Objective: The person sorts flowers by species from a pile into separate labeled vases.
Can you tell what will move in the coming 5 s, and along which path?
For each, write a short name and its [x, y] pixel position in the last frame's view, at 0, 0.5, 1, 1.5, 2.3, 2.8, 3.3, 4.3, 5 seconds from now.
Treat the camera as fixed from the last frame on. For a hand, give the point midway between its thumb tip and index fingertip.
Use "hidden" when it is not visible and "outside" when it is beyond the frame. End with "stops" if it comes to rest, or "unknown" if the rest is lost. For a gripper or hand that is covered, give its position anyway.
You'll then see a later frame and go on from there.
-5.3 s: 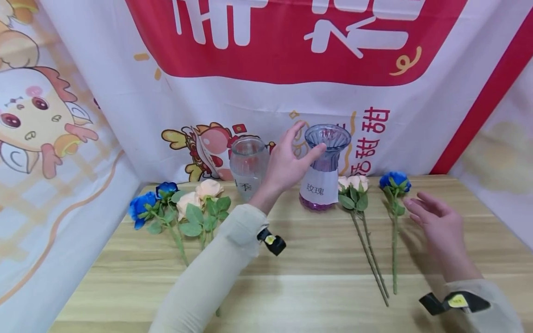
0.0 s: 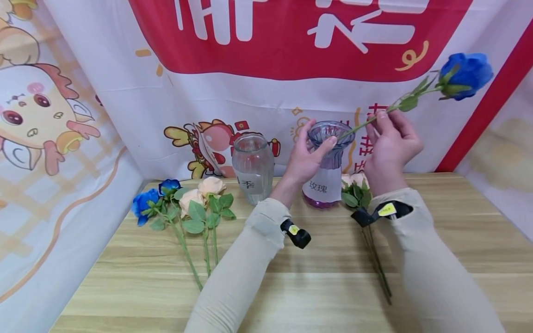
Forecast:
blue rose: [405, 102] [372, 105] [358, 126] stops
left hand: [320, 127] [320, 127] [320, 128] [320, 127] [320, 127] [303, 131] [245, 154] [158, 221] [167, 223]
right hand: [379, 109] [350, 121] [347, 136] [345, 151] [337, 163] unknown

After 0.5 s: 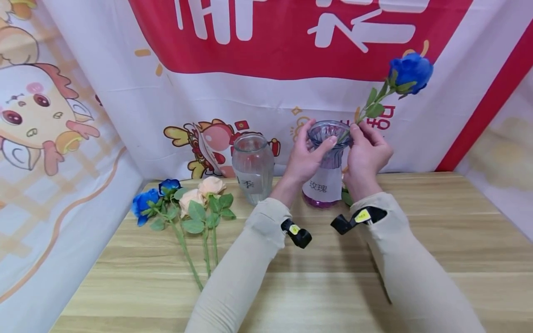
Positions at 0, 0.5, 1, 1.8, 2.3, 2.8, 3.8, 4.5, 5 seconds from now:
blue rose: [372, 105] [358, 126] stops
left hand: [320, 127] [320, 127] [320, 127] [320, 126] [303, 130] [245, 154] [158, 221] [167, 223] [169, 218]
right hand: [350, 121] [347, 135] [346, 150] [338, 163] unknown

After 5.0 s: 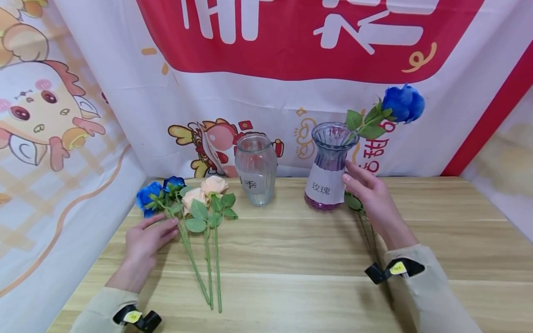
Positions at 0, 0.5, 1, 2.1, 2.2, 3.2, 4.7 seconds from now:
blue rose: [175, 217] [174, 201] [174, 181] [194, 139] [199, 135] [228, 118] [292, 105]
left hand: [171, 217] [169, 199] [184, 184] [210, 135] [214, 130] [248, 114] [304, 117]

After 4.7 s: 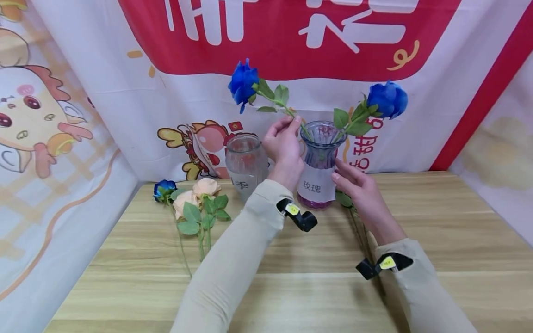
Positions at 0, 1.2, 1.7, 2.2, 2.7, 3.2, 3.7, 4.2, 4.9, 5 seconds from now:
blue rose: [280, 105] [304, 115] stops
small blue rose with thin stem: [175, 218] [175, 218] [175, 218] [175, 218] [175, 218] [175, 218] [175, 218] [170, 215] [176, 183] [176, 183]
left hand: [293, 116] [268, 146] [202, 175] [159, 204] [165, 217] [174, 223] [179, 224] [170, 215] [176, 192] [180, 188]

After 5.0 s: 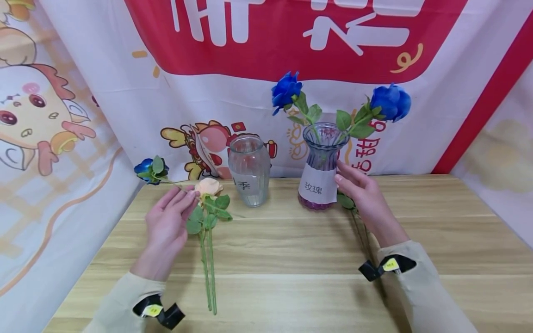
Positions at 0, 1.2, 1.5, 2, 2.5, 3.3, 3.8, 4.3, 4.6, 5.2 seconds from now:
small blue rose with thin stem: [180, 183] [210, 138] [212, 133] [224, 128] [234, 119] [244, 107] [268, 100] [281, 102] [284, 103] [303, 113]
left hand: [183, 187] [227, 138] [231, 134] [246, 129] [258, 123] [268, 116] [287, 116] [291, 114] [291, 114] [302, 120]

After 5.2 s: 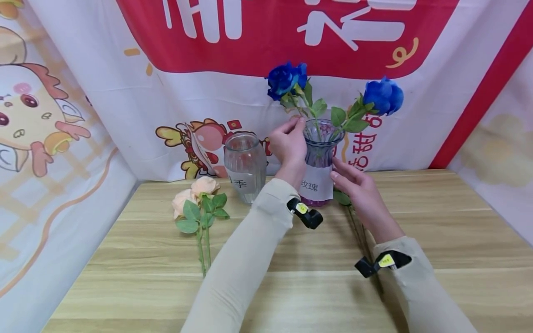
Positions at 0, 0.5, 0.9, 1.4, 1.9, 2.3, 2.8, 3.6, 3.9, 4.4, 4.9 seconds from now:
left hand: [297, 117] [293, 126] [263, 133] [229, 145] [226, 140] [231, 140] [232, 140] unknown

